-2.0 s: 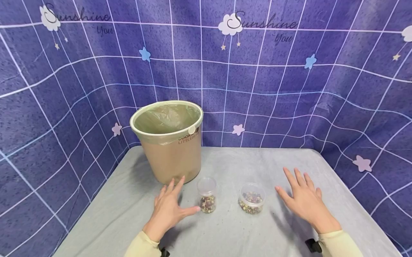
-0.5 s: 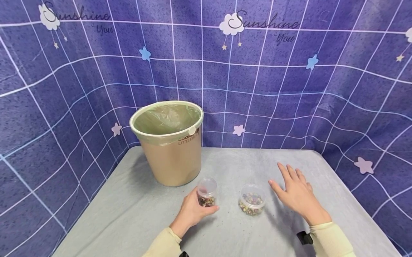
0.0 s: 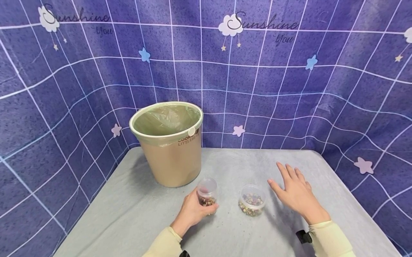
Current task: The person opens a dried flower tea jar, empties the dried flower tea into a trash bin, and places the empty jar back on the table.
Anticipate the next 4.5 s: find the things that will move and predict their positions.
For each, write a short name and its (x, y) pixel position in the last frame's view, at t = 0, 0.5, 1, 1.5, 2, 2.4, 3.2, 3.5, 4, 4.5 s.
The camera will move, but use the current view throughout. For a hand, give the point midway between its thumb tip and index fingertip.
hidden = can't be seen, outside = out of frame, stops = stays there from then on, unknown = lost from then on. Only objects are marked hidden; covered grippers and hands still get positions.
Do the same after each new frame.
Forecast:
tall clear plastic jar of dried flower tea: (207, 196) (206, 183) (206, 171) (207, 161) (209, 155) (216, 156) (224, 161) (225, 165) (227, 168) (227, 169)
clear plastic screw lid: (207, 186) (206, 174) (208, 163) (211, 153) (213, 149) (223, 149) (236, 156) (238, 162) (241, 165) (240, 166)
left hand: (209, 197) (208, 187) (207, 175) (207, 168) (207, 162) (212, 160) (217, 167) (218, 170) (218, 173) (217, 174)

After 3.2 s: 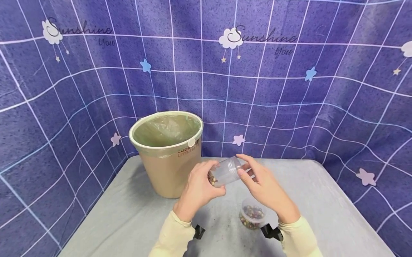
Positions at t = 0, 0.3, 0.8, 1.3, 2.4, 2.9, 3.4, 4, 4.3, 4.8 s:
tall clear plastic jar of dried flower tea: (225, 172) (226, 176) (228, 179) (228, 180) (226, 180) stops
clear plastic screw lid: (237, 167) (239, 173) (241, 176) (241, 177) (239, 178) stops
left hand: (218, 178) (218, 181) (218, 184) (217, 185) (215, 186) (214, 187) (213, 189) stops
right hand: (232, 164) (232, 166) (232, 171) (232, 172) (229, 174) (229, 175) (228, 177) stops

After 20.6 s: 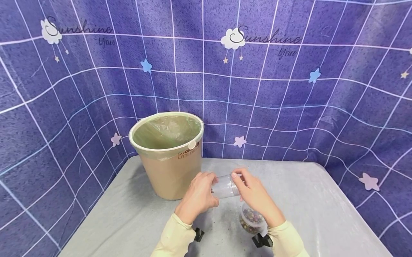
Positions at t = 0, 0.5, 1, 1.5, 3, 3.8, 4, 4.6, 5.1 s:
right hand: (227, 175) (226, 176) (226, 176) (227, 176) (226, 177) (225, 179) (225, 179) (225, 181) (226, 184)

